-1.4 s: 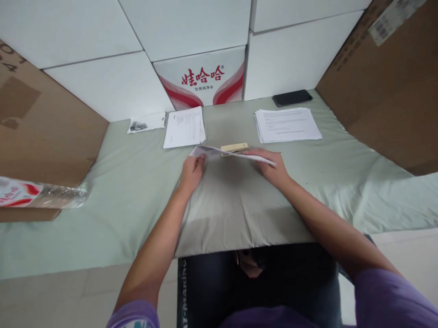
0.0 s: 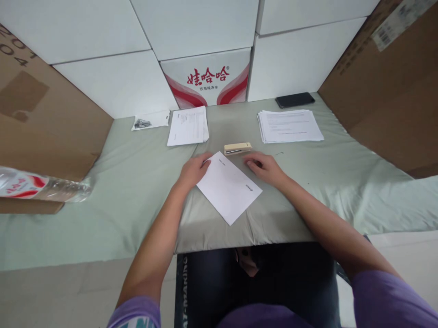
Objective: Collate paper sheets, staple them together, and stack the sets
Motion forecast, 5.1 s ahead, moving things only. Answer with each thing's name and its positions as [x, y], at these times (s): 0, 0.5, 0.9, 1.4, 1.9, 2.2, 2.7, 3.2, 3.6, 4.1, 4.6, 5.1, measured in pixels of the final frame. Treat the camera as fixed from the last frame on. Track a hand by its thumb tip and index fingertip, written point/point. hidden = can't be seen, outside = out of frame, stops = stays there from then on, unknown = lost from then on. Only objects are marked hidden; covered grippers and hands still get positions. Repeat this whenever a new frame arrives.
white paper set with mostly blank face: [228, 187] [228, 187] [230, 187] [229, 189] [234, 188] [234, 187] [235, 187] [236, 187] [236, 186] [236, 187] [232, 189] [219, 171]
cream stapler: [237, 148] [237, 148] [237, 148] [235, 148] [232, 149] [232, 149] [230, 151] [229, 151] [242, 146] [237, 148] [232, 151] [239, 148]
left hand: [209, 161]/[213, 156] [209, 162]/[213, 156] [210, 162]/[213, 156] [212, 160]/[216, 155] [217, 159]/[219, 154] [216, 159]/[219, 155] [217, 158]/[220, 155] [217, 158]/[220, 156] [217, 158]/[219, 155] [216, 159]/[219, 155] [215, 159]/[218, 155] [191, 147]/[191, 147]

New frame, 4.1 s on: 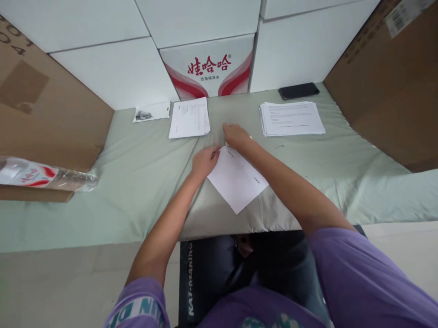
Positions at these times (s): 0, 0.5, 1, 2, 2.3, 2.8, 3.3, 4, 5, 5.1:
white paper set with mostly blank face: [237, 179] [233, 181] [220, 164] [290, 120] [288, 119] [287, 120] [299, 119] [298, 118] [292, 118] [292, 118]
left hand: [217, 152]/[220, 148] [216, 152]/[219, 148] [193, 140]/[193, 141] [233, 166]/[235, 166] [233, 166]/[235, 166] [233, 167]/[235, 167] [234, 168]/[235, 169] [234, 170]/[236, 172] [203, 141]/[205, 143] [208, 144]/[215, 148]
right hand: [229, 134]/[225, 131] [229, 127]/[224, 128] [253, 162]/[245, 169] [320, 116]/[319, 115] [317, 116]/[318, 114] [314, 115]/[320, 110] [278, 103]/[277, 98] [270, 100]/[269, 98] [181, 246]/[191, 234] [179, 227]/[184, 222]

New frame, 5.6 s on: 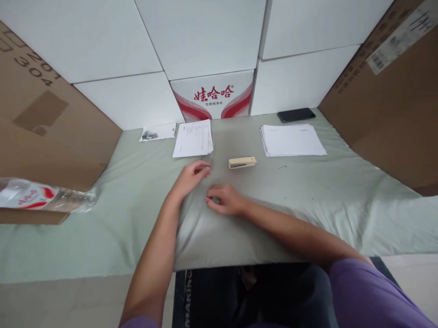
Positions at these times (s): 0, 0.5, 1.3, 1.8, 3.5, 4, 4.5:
left hand: [209, 169]/[211, 168] [202, 154]/[203, 147] [202, 150]/[200, 150] [203, 151]/[200, 152] unknown

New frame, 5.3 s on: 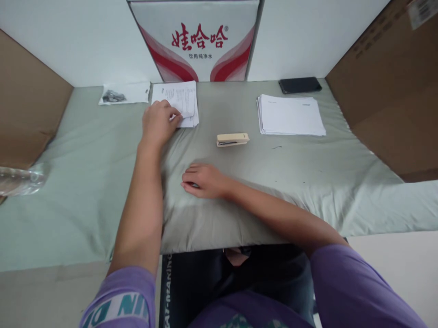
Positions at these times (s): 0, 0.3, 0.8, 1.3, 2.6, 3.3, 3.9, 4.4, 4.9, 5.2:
white paper set with printed text: [174, 101] [174, 99] [174, 102] [173, 101] [221, 147] [234, 152] [235, 152] [240, 173] [235, 182] [235, 182]
left hand: [180, 116]/[179, 118] [176, 115]/[176, 109] [186, 126]/[189, 120] [184, 119]/[186, 122] [180, 120]/[167, 115] [203, 149]/[201, 146] [213, 156]/[212, 152] [215, 163]/[215, 160] [207, 170]/[205, 177] [206, 169]/[204, 176]
right hand: [182, 184]/[193, 188] [182, 185]/[192, 188] [183, 184]/[193, 188] [183, 185]/[192, 188] [255, 145]/[247, 143] [266, 157]/[262, 152] [262, 156]/[260, 157] [278, 142]/[256, 146] [252, 171]/[245, 165] [252, 171]/[245, 161]

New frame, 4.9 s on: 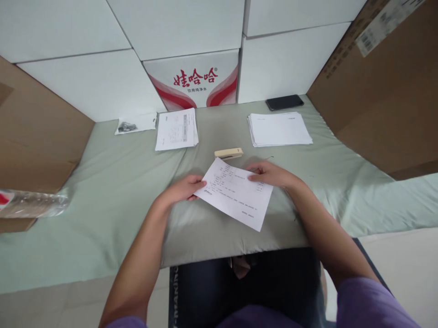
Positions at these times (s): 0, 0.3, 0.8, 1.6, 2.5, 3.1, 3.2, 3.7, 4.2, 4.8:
white paper set with printed text: [234, 192] [234, 192] [238, 186] [233, 188] [233, 190] [234, 190] [234, 190] [231, 188] [183, 143] [194, 120]
left hand: [208, 183]/[206, 189] [207, 182]/[205, 188] [209, 179]/[207, 180] [211, 178]/[208, 178] [211, 178]/[209, 178] [211, 179]/[210, 178] [212, 178]/[210, 178] [206, 178]/[202, 182] [153, 152]/[148, 158] [176, 150]/[172, 155]
right hand: [248, 181]/[242, 176] [248, 180]/[242, 172] [259, 157]/[259, 152] [217, 138]/[216, 139] [217, 139]/[214, 136] [216, 140]/[213, 140] [217, 141]/[213, 140] [216, 134]/[212, 136] [207, 130]/[208, 138] [225, 115]/[227, 118]

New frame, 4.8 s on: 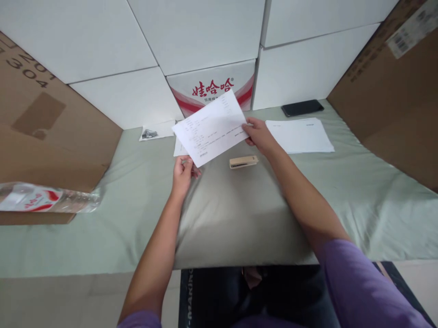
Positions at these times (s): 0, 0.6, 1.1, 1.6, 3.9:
white paper set with printed text: [211, 128] [299, 120] [303, 125] [299, 129] [298, 134]
left hand: [193, 157]/[189, 161] [205, 164]/[201, 162] [205, 166]/[201, 163] [205, 166]/[202, 163] [205, 153]/[204, 146]
right hand: [241, 123]/[242, 127] [330, 125]/[332, 125] [335, 132]/[334, 132] [330, 133]/[326, 134] unknown

